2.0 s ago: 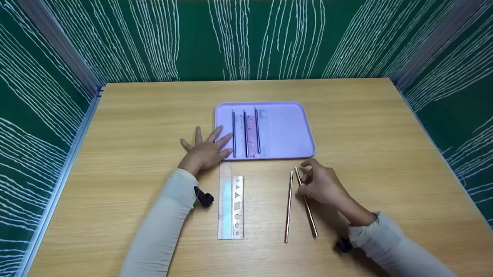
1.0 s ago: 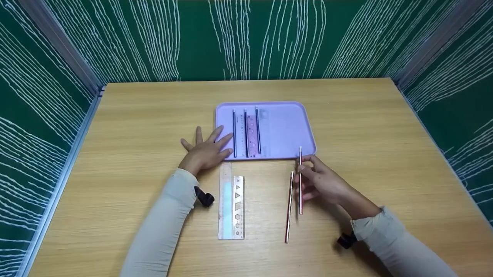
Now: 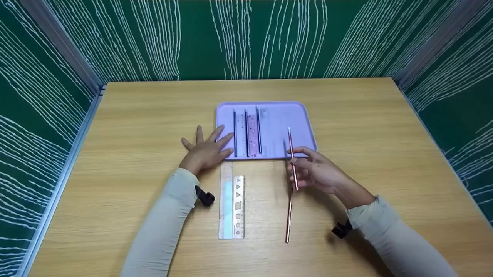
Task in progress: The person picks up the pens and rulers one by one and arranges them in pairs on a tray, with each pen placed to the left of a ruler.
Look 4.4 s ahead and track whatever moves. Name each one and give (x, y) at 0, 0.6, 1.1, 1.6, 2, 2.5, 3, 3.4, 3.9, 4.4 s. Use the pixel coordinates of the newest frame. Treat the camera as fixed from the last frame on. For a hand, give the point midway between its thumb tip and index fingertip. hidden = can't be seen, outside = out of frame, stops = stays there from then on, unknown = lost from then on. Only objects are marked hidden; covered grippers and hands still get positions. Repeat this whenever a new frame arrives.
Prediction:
red pen: (293, 158) (287, 150) (280, 139) (278, 133) (276, 130) (274, 127) (273, 129) stops
right hand: (299, 155) (296, 148) (288, 138) (287, 131) (285, 128) (283, 125) (282, 127) (280, 131) (281, 129) (264, 151)

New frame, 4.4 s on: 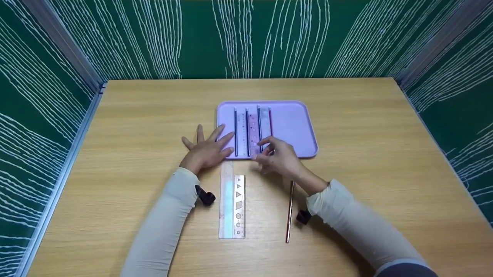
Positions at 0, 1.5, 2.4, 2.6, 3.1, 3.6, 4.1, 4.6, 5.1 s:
clear stencil ruler: (240, 206) (241, 202) (253, 185) (256, 181) (263, 172) (270, 161) (278, 147) (280, 136) (283, 132)
right hand: (265, 150) (254, 183) (264, 166) (266, 161) (272, 160) (278, 152) (288, 138) (290, 128) (293, 120)

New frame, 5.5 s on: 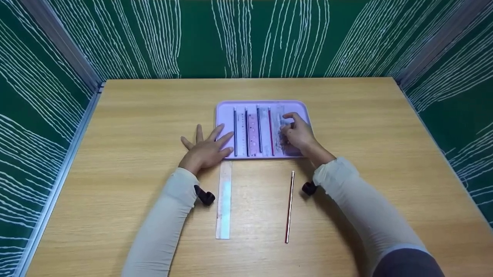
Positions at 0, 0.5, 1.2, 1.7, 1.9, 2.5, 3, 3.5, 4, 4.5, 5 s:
red pen: (290, 207) (290, 207) (290, 207) (290, 207) (290, 207) (290, 207) (290, 207) (294, 207) (295, 205) (292, 199) (288, 177)
right hand: (292, 121) (291, 125) (291, 128) (280, 133) (275, 141) (290, 158) (299, 171) (300, 181) (298, 185) (293, 183) (296, 166)

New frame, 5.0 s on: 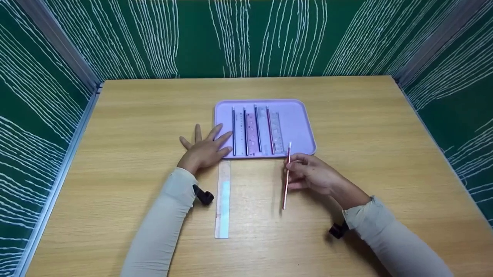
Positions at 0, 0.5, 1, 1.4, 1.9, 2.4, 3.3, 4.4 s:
red pen: (287, 175) (291, 153) (291, 145) (289, 136) (291, 131) (288, 127) (283, 131) (283, 131)
right hand: (295, 164) (299, 141) (298, 138) (297, 132) (299, 125) (297, 123) (293, 127) (282, 132)

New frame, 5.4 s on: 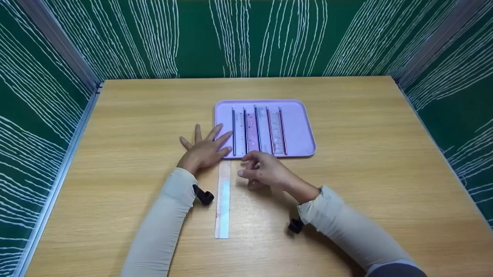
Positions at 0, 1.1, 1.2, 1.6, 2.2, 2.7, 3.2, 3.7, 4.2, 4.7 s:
long translucent blue ruler: (223, 199) (223, 199) (223, 199) (222, 200) (224, 202) (231, 206) (232, 206) (234, 206) (234, 206) (238, 203)
right hand: (250, 167) (237, 177) (236, 177) (236, 183) (237, 177) (242, 181) (244, 177) (243, 180) (246, 178) (251, 176)

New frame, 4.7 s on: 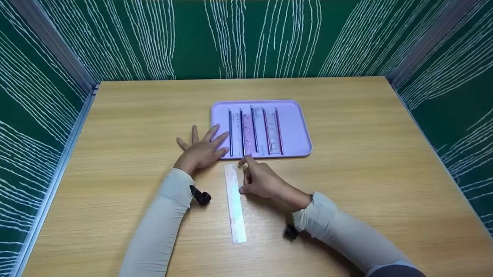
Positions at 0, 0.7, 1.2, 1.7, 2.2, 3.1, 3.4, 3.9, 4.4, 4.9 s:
long translucent blue ruler: (235, 203) (237, 203) (239, 206) (240, 203) (243, 200) (256, 194) (260, 190) (263, 180) (267, 174) (275, 162)
right hand: (248, 176) (245, 178) (251, 179) (254, 175) (255, 175) (265, 171) (268, 175) (273, 166) (276, 160) (286, 149)

